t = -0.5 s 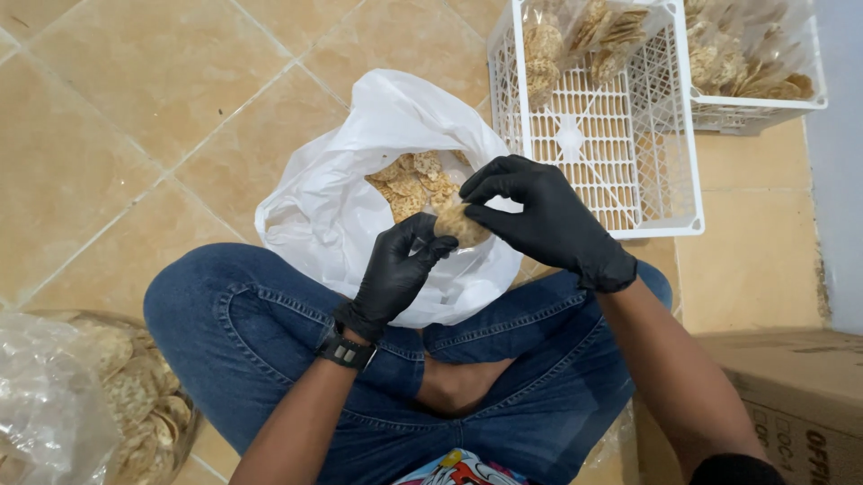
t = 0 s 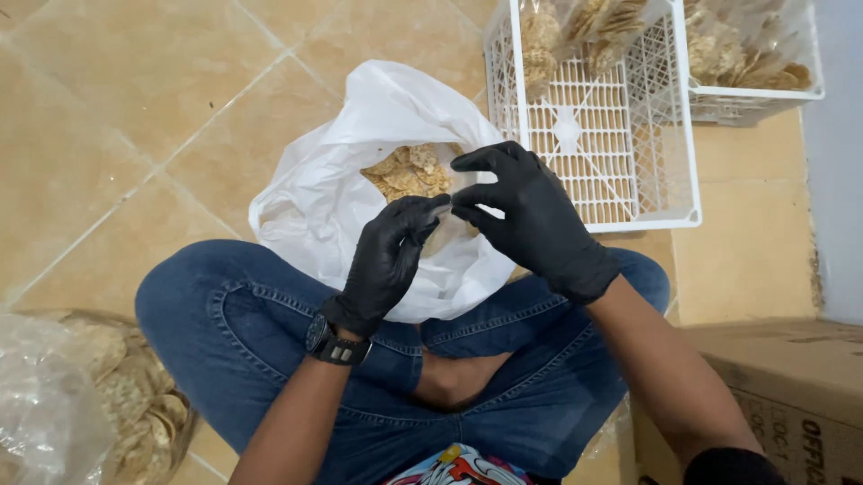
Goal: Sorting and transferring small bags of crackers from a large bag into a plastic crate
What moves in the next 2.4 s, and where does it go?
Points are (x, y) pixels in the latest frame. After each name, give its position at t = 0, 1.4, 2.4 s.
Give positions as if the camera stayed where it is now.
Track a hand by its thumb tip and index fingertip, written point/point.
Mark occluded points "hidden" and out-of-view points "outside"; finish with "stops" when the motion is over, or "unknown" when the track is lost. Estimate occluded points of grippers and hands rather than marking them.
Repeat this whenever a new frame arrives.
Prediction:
left hand: (432, 216)/(446, 205) (436, 216)/(438, 213) (452, 231)/(438, 231)
right hand: (458, 212)/(459, 206) (429, 144)/(441, 139) (477, 208)/(480, 196)

